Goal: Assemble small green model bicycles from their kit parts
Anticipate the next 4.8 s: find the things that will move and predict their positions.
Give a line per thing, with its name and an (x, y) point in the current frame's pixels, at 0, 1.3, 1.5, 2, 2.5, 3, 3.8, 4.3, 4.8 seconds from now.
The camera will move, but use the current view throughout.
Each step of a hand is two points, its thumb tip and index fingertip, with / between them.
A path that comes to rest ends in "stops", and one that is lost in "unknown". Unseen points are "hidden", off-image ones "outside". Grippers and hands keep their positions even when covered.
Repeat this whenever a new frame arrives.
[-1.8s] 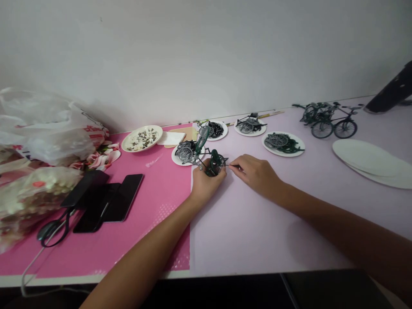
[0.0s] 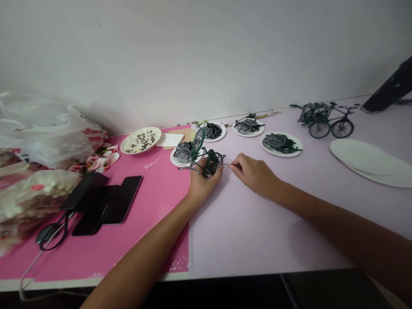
green model bicycle: (204, 156) (207, 157) (207, 156) (206, 155) (209, 158) (208, 154) (208, 155) (219, 148) (214, 152)
small thin metal screwdriver: (229, 165) (228, 165) (227, 165) (227, 166) (227, 166) (227, 165) (234, 160) (238, 157) (243, 156)
left hand: (223, 166)/(218, 166) (222, 166)/(219, 164) (221, 166)/(219, 163) (221, 167)/(218, 164) (221, 168)/(220, 164) (220, 167)/(217, 167) (227, 169)/(223, 168) (225, 173)/(220, 156) (220, 158)/(223, 165)
right hand: (231, 167)/(235, 168) (230, 163)/(237, 172) (229, 163)/(233, 174) (229, 168)/(234, 175) (227, 162)/(232, 178) (228, 163)/(230, 174) (229, 177)/(221, 167) (234, 161)/(230, 161) (233, 155)/(242, 166)

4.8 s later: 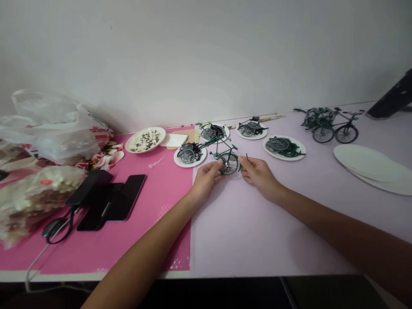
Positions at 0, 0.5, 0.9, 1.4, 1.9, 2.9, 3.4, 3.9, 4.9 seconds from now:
small thin metal screwdriver: (247, 158) (244, 160) (245, 166) (239, 170) (242, 170) (243, 176) (243, 175) (242, 175) (243, 179)
left hand: (224, 159)/(226, 166) (223, 160)/(223, 168) (229, 163)/(225, 175) (230, 165)/(227, 178) (230, 165)/(225, 180) (232, 166)/(215, 182) (232, 166)/(219, 182) (231, 165)/(222, 181) (231, 167)/(221, 185)
right hand: (237, 156)/(246, 168) (235, 159)/(243, 172) (233, 168)/(235, 168) (232, 171)/(232, 173) (231, 171)/(235, 171) (234, 178)/(239, 177) (232, 177)/(236, 171) (230, 172)/(235, 174) (232, 176)/(235, 180)

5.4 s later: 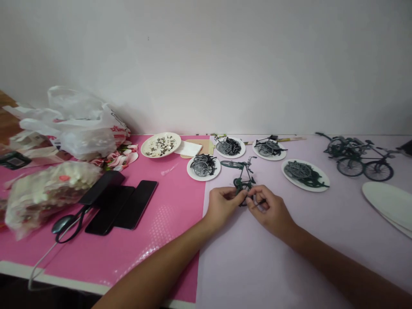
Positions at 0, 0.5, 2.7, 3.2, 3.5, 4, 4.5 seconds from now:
green model bicycle: (240, 176) (240, 176) (227, 172) (228, 172) (227, 171) (209, 157) (211, 158)
small thin metal screwdriver: (259, 203) (258, 201) hidden hidden hidden (239, 172) (237, 175)
left hand: (249, 190)/(232, 205) (249, 190)/(235, 206) (238, 178)/(228, 193) (238, 179)/(230, 192) (237, 178)/(229, 191) (220, 165)/(213, 177) (222, 166)/(208, 181)

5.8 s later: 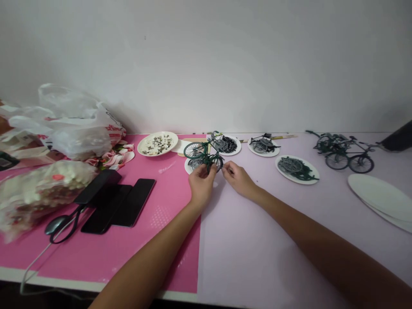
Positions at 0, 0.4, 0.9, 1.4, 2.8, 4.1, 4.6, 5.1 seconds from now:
green model bicycle: (204, 154) (203, 155) (207, 155) (209, 157) (212, 159) stops
small thin metal screwdriver: (227, 169) (229, 168) (229, 166) (230, 166) (228, 163) (255, 168) (239, 163) (235, 161)
left hand: (218, 163)/(208, 178) (216, 164)/(208, 178) (219, 166)/(211, 178) (221, 167)/(219, 170) (224, 168)/(216, 180) (223, 167)/(209, 181) (223, 167)/(210, 180) (224, 169)/(212, 182)
right hand: (221, 170)/(225, 173) (223, 169)/(225, 171) (226, 170)/(228, 171) (225, 169)/(228, 171) (227, 168)/(229, 169) (258, 184)/(261, 178) (231, 173)/(234, 173) (226, 171)/(228, 171)

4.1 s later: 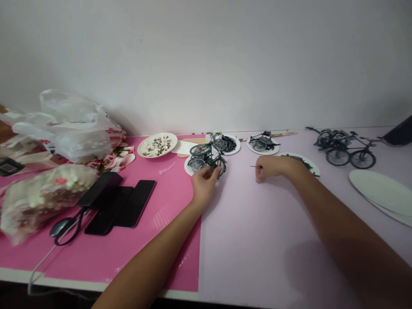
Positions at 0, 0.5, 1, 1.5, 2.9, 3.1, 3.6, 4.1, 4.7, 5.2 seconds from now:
small thin metal screwdriver: (255, 167) (238, 162) (234, 160) (233, 161) (235, 165) (235, 166) stops
right hand: (259, 182)/(261, 176) (231, 172)/(233, 172) (225, 170)/(228, 171) (225, 169)/(227, 171) stops

